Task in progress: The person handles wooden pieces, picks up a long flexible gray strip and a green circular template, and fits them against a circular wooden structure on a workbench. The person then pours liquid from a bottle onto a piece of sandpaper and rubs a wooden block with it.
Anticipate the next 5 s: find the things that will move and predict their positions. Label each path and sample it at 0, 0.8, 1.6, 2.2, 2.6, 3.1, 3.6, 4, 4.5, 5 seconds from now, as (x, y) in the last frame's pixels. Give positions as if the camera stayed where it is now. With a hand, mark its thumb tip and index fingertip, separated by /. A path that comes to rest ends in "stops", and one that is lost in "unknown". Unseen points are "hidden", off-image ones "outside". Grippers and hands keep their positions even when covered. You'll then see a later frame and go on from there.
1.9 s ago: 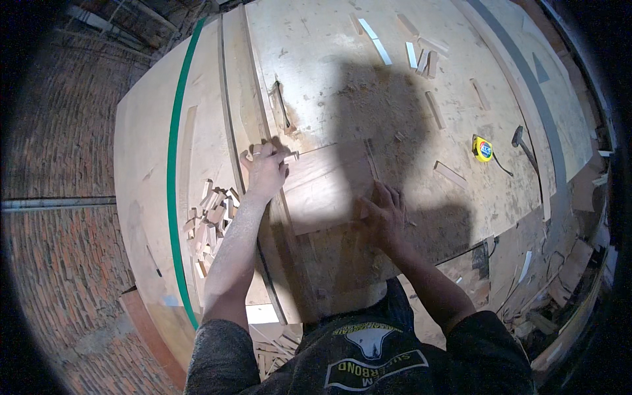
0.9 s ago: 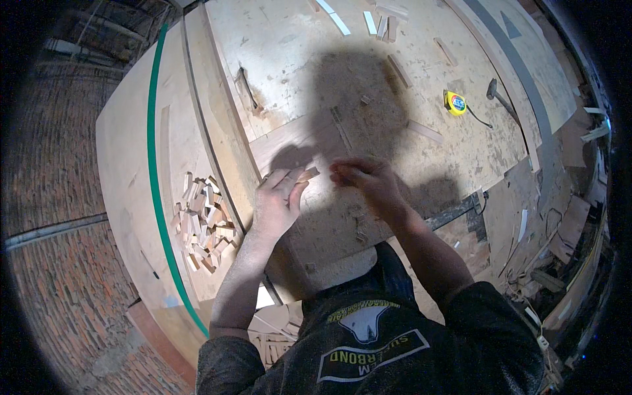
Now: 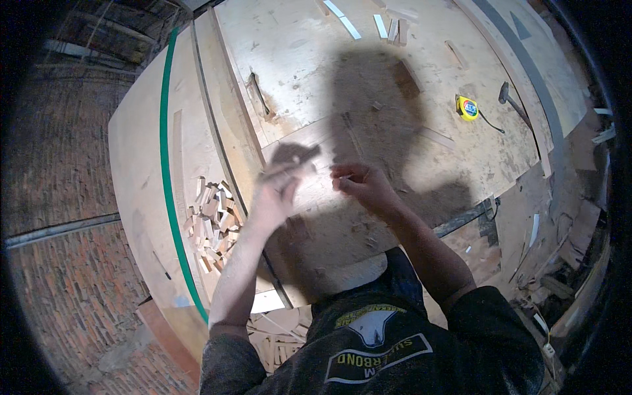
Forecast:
rectangular plywood push board: (311, 163) (314, 162) (300, 142) (300, 136) (315, 163) (315, 170) (309, 179) (324, 180) (312, 176) (314, 177)
small wooden block: (304, 170) (268, 140) (260, 121) (259, 115) (269, 141) (243, 186) (200, 247) (187, 253) (203, 257) hidden
left hand: (298, 182)/(304, 169) (261, 149)/(265, 144) (257, 138)/(256, 126) (255, 128)/(254, 120) (263, 150)/(264, 150) (245, 198)/(238, 180) (207, 246)/(197, 242) (191, 255)/(185, 253) (208, 259)/(203, 259) (205, 258)/(201, 258)
right hand: (336, 180)/(335, 176) (344, 201)/(345, 167) (327, 174)/(335, 144) (326, 166)/(333, 136) (342, 195)/(347, 169) (346, 200)/(346, 176) (346, 198)/(347, 175) (353, 198)/(355, 170) (357, 198)/(357, 168) (349, 198)/(351, 167)

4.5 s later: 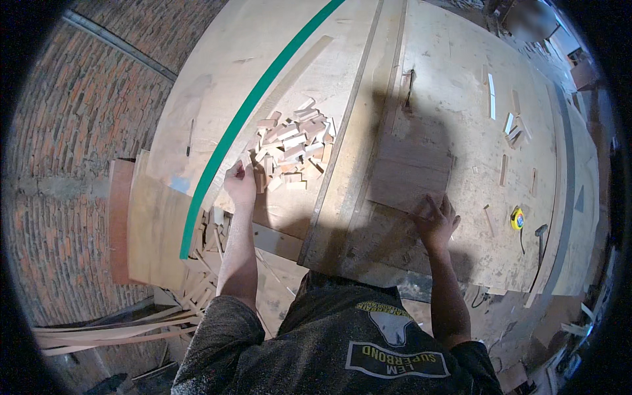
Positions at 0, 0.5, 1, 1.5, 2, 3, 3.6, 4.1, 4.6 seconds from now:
rectangular plywood push board: (413, 176) (415, 178) (419, 180) (419, 180) (419, 180) (414, 175) (416, 172) (419, 147) (424, 136)
short wooden strip: (504, 170) (504, 170) (500, 167) (440, 171) (404, 172) (397, 133) (401, 129) (406, 106) (408, 98)
left hand: (250, 165)/(242, 162) (248, 163)/(242, 160) (252, 161)/(243, 148) (396, 162)/(395, 149) (388, 167)/(394, 156) (378, 133)/(382, 129) (376, 146)/(378, 127) (377, 133)/(385, 103) (381, 120)/(386, 95)
right hand: (414, 217)/(430, 197) (409, 213)/(429, 193) (497, 183)/(500, 181) (449, 189)/(440, 185) (419, 185)/(414, 180) (406, 216)/(423, 195) (405, 210)/(424, 189) (415, 184)/(433, 164) (417, 172)/(436, 152)

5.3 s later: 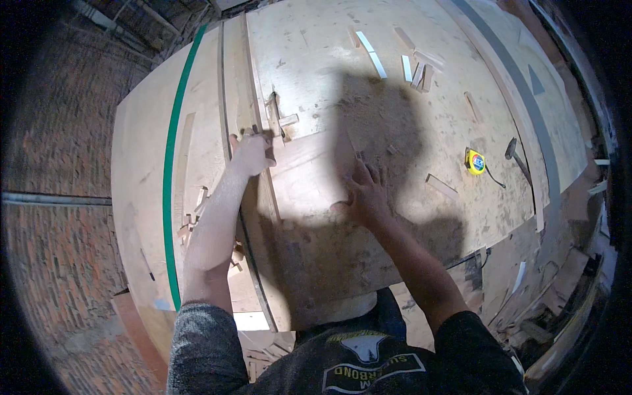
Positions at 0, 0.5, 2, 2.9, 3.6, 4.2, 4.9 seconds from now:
rectangular plywood push board: (314, 176) (321, 206) stops
short wooden strip: (278, 142) (273, 174) (268, 229) (191, 244) hidden hidden hidden
white-faced wooden strip: (441, 187) (441, 187) (441, 187) (441, 187) (441, 187) (431, 195) (341, 253)
left hand: (271, 167)/(267, 149) (273, 186)/(270, 175) (267, 242)/(267, 229) (187, 262)/(193, 251) (180, 256)/(172, 252) (231, 266)/(221, 256) (326, 278)/(321, 262)
right hand: (335, 207)/(342, 171) (347, 235)/(350, 209) (284, 238)/(285, 231) (435, 309)/(451, 298) (445, 276)/(448, 270) (435, 205)/(426, 197) (332, 269)/(343, 241)

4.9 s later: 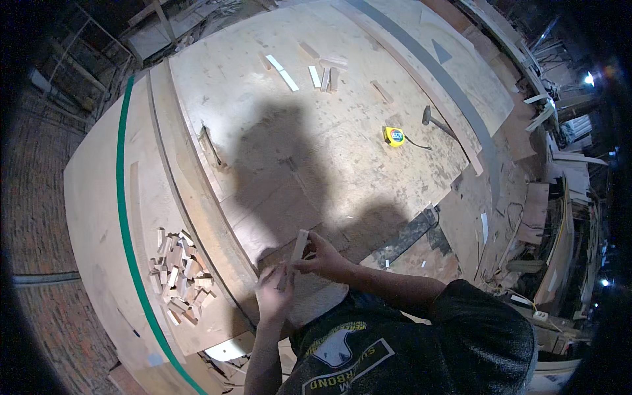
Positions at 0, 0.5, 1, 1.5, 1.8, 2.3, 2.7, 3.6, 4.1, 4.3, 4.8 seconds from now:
rectangular plywood push board: (272, 207) (272, 207) (272, 207) (266, 211) (266, 209) (261, 201) (252, 186) (247, 177) (258, 193) (266, 210) (268, 213)
white-faced wooden strip: (298, 249) (264, 239) (235, 184) (233, 189) (234, 188) (229, 178) (224, 164) (218, 153) (220, 175) (225, 194) (166, 310)
left hand: (293, 275)/(283, 262) (256, 256)/(251, 243) (221, 198)/(224, 187) (219, 204)/(220, 197) (220, 204)/(221, 197) (215, 194)/(216, 186) (209, 182)/(210, 174) (205, 165)/(205, 164) (212, 185)/(213, 184) (219, 202)/(219, 197) (174, 312)/(164, 310)
right hand: (295, 264)/(297, 239) (292, 245)/(297, 220) (317, 243)/(313, 230) (302, 241)/(298, 218) (296, 238)/(296, 215) (290, 227)/(291, 204) (281, 213)/(282, 188) (274, 199)/(275, 177) (287, 214)/(285, 197) (301, 230)/(300, 212) (238, 145)/(238, 136)

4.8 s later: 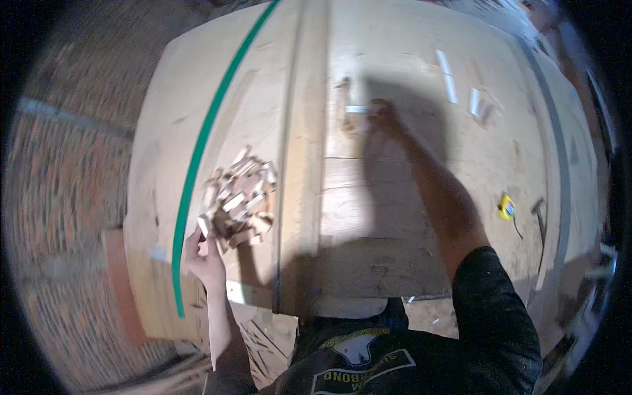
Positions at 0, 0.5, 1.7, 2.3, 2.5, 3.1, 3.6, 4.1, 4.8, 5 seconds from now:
white-faced wooden strip: (204, 226) (217, 205) hidden hidden hidden hidden hidden hidden hidden hidden
small white wooden offcut: (357, 109) (424, 209) hidden hidden hidden hidden hidden hidden hidden hidden
long flexible green and gray strip: (200, 148) (200, 148) (200, 148) (190, 187) (212, 148) (196, 131) (210, 244) (220, 265) (204, 235) (162, 241)
left hand: (212, 233)/(203, 225) (213, 215)/(204, 209) (341, 327)/(338, 323) (186, 281)/(177, 280) (189, 268)/(178, 262) (170, 269)/(175, 265) (225, 358)/(231, 357) (211, 340)/(234, 325) (189, 313)/(194, 302) (171, 348)/(168, 329)
right hand: (371, 116)/(376, 107) (434, 215)/(436, 209) (455, 302)/(456, 301) (426, 317)/(426, 317) (405, 333)/(406, 333) (350, 342)/(354, 338) (244, 327)/(250, 314) (230, 386)/(233, 374) (329, 377)/(340, 371) (336, 378)/(343, 369)

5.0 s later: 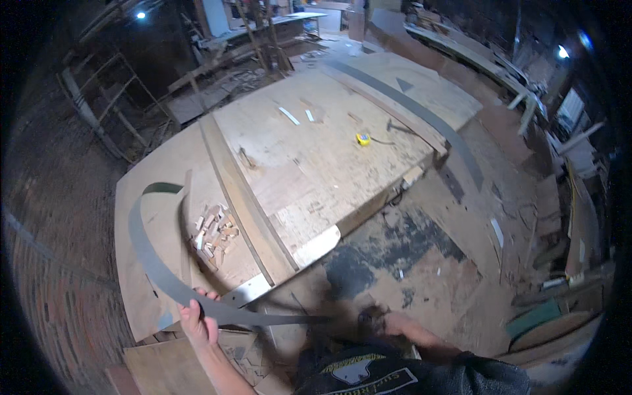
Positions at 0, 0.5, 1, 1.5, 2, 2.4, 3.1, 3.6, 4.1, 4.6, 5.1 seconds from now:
long flexible green and gray strip: (168, 281) outside outside (103, 378) (98, 335) (122, 317) (198, 248) (485, 168) (543, 177) (557, 168) (563, 162)
thin dark-tipped cutter: (153, 284) (153, 284) (153, 284) (151, 285) (160, 287) (275, 314) hidden hidden hidden hidden hidden
left hand: (192, 301)/(187, 287) outside outside outside (163, 378)/(163, 374) (178, 363)/(178, 357) (280, 331)/(275, 314) (477, 258)/(481, 254) (533, 202)/(532, 204) (556, 174)/(554, 176) (556, 156)/(554, 153)
right hand: (381, 332)/(381, 323) (352, 298)/(347, 295) (265, 312)/(269, 311) (158, 287)/(158, 284) (169, 291)/(173, 287) (273, 319)/(289, 321) (400, 356)/(400, 360) (460, 301)/(458, 303) (445, 382)/(436, 384) (532, 295)/(531, 301) (576, 216)/(578, 221)

